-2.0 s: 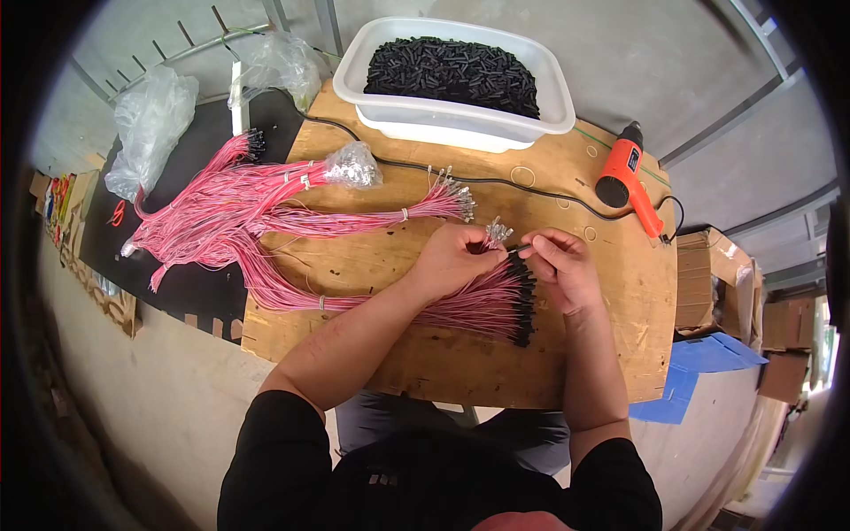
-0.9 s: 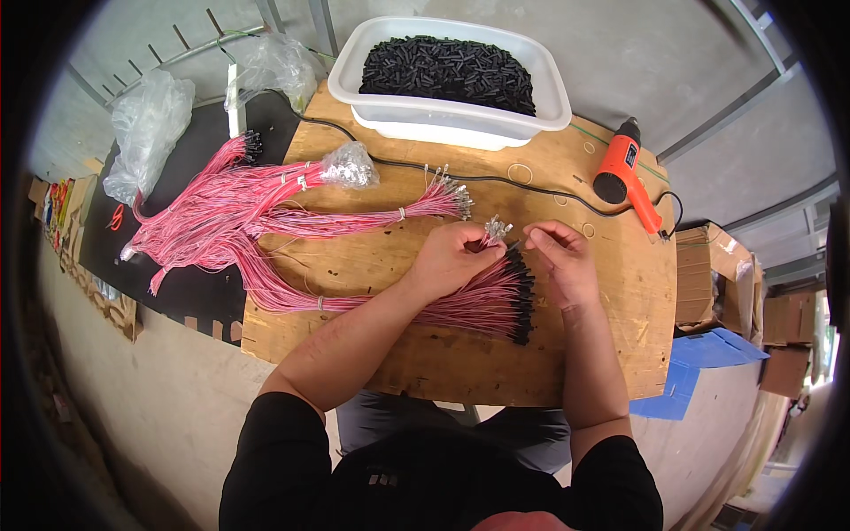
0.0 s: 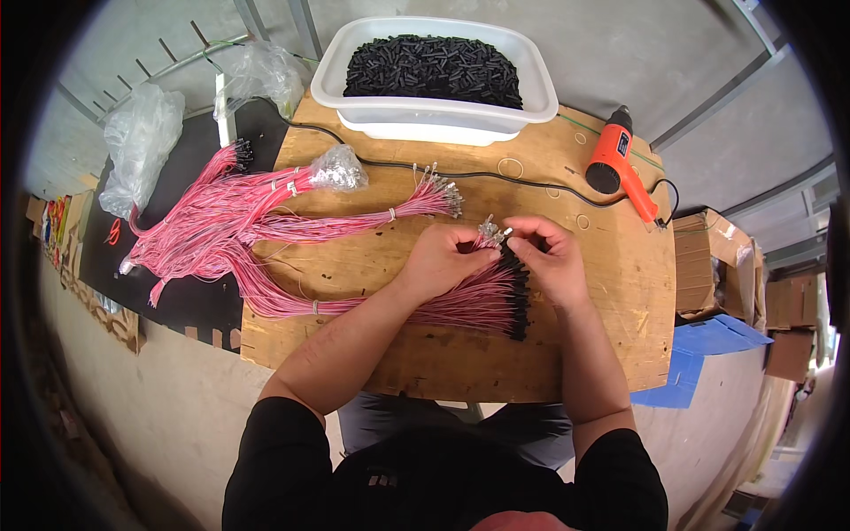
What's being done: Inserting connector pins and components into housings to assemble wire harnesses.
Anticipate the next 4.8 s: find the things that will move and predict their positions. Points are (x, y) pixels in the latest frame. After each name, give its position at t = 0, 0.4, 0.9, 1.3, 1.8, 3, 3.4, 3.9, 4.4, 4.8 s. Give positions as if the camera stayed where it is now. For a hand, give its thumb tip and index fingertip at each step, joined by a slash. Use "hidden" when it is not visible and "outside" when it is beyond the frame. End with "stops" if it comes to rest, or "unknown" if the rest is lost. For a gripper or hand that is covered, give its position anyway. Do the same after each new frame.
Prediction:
small black terminal sleeve: hidden hidden hidden hidden (549, 214) (523, 226) (509, 237) stops
right hand: (511, 240)/(509, 230) (512, 243)/(512, 241) (550, 223)/(547, 210) (573, 209)/(564, 203) (557, 211)/(548, 203) (527, 230)/(518, 220) (514, 241)/(511, 228) stops

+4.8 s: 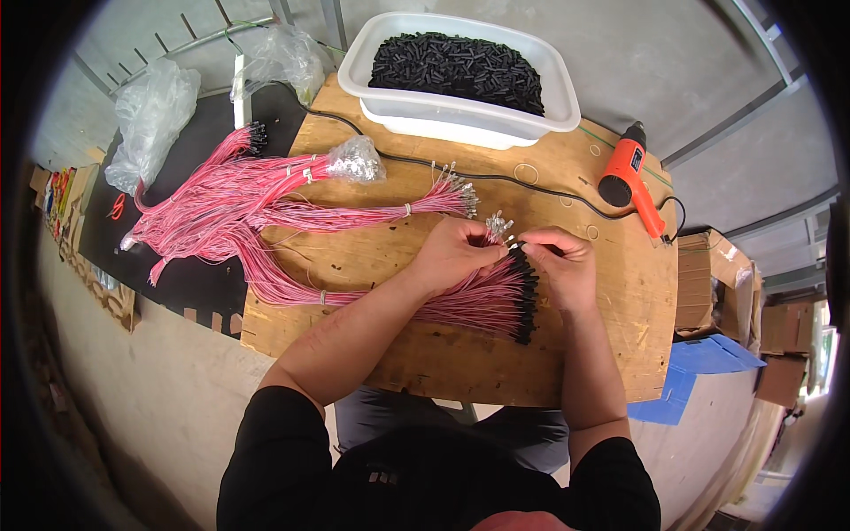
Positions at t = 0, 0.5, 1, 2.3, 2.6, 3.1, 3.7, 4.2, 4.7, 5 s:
small black terminal sleeve: hidden hidden hidden hidden hidden hidden hidden (560, 226) (542, 231) (539, 229)
right hand: (527, 248)/(526, 236) (526, 250)/(523, 238) (537, 239)/(528, 233) (531, 244)/(522, 245) (530, 246)/(521, 248) (539, 236)/(531, 234) (522, 247)/(520, 246) (562, 231)/(564, 219) (551, 229)/(543, 215) (545, 231)/(539, 219)

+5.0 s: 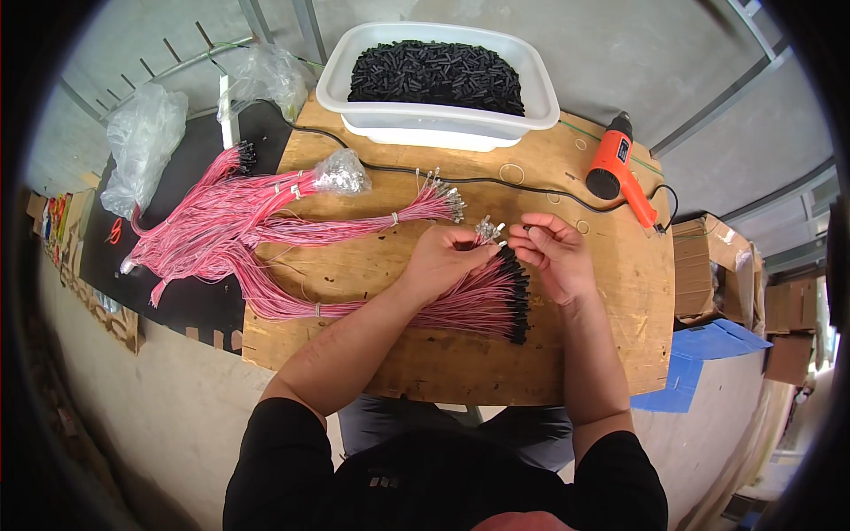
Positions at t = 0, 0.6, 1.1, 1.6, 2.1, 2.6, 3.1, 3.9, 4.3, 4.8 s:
small black terminal sleeve: (527, 228) (510, 244) (511, 245) (506, 247) (514, 246) (514, 251) (511, 252) hidden hidden hidden
left hand: (494, 248)/(489, 259) (495, 250)/(487, 260) (496, 251)/(491, 257) (496, 253)/(493, 256) (490, 253)/(489, 256) (496, 257)/(494, 260) (495, 256)/(495, 260) (488, 252)/(491, 247) (496, 258)/(495, 251) (498, 246)/(503, 249)
right hand: (533, 229)/(527, 219) (518, 248)/(518, 238) (518, 247)/(516, 236) (516, 249)/(514, 241) (528, 235)/(520, 233) (526, 240)/(516, 242) (526, 238)/(516, 239) (512, 243)/(511, 223) (495, 237)/(492, 221) (503, 198)/(505, 182)

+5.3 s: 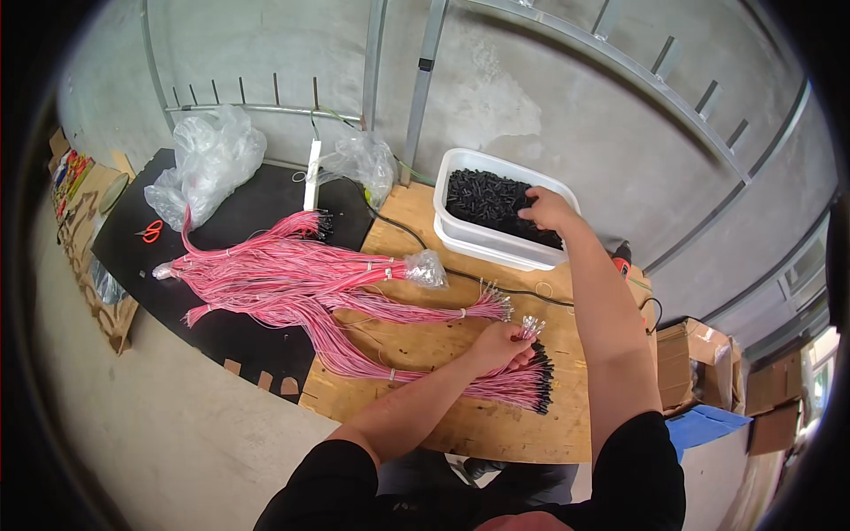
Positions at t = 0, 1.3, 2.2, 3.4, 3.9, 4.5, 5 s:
small black terminal sleeve: hidden hidden hidden (560, 324) (539, 337) stops
handful of black sleeves: (530, 202) (560, 197) (554, 331) (567, 345) (562, 339) stops
right hand: (521, 214)/(528, 198) (558, 183)/(553, 179) (537, 328)/(531, 327) (565, 324)/(558, 319) (544, 339)/(544, 332) stops

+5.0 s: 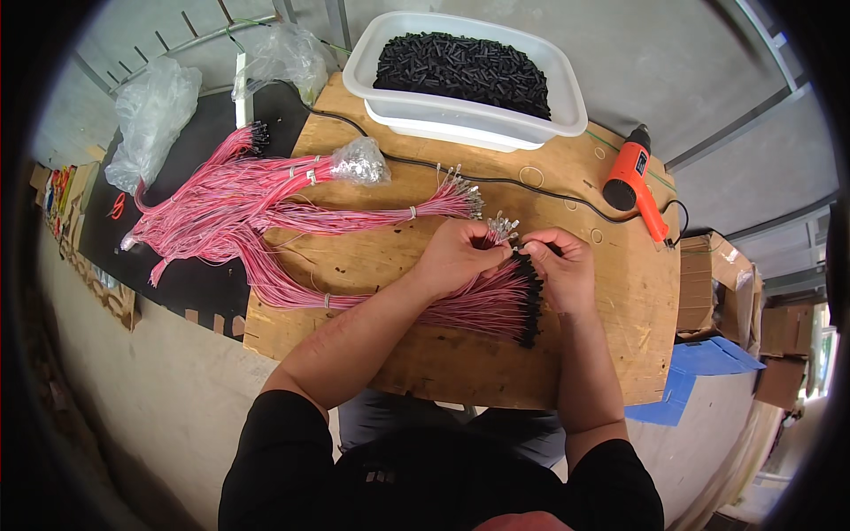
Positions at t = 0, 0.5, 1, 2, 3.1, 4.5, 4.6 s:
right hand: (528, 244)/(525, 237) (543, 235)/(534, 234) (539, 240)/(530, 242) (542, 229)/(538, 231) (541, 236)/(537, 234) unknown

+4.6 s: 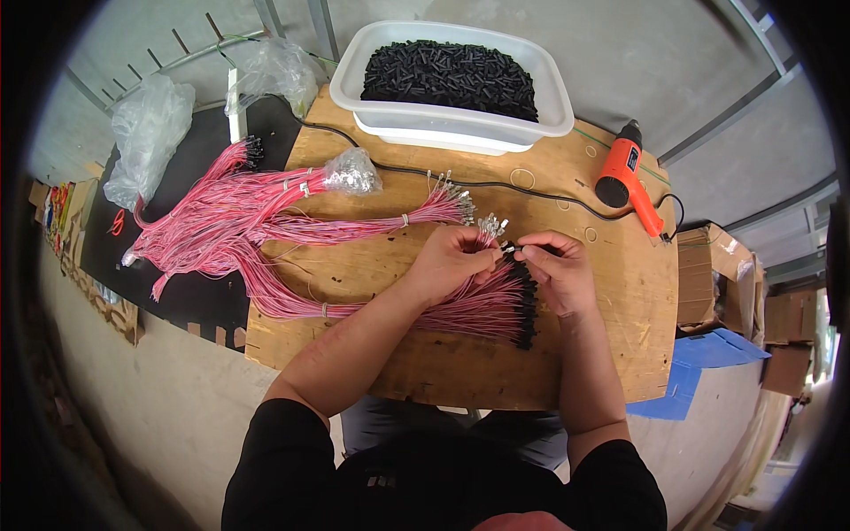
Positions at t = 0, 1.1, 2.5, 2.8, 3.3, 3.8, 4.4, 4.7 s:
small black terminal sleeve: hidden hidden hidden hidden (555, 235) (557, 235) (540, 235) (530, 237)
right hand: (527, 249)/(521, 239) (522, 251)/(519, 246) (530, 251)/(522, 250) (527, 253)/(519, 251) (560, 229)/(551, 217) (567, 224)/(556, 221) (546, 234)/(538, 221) (538, 238)/(531, 228)

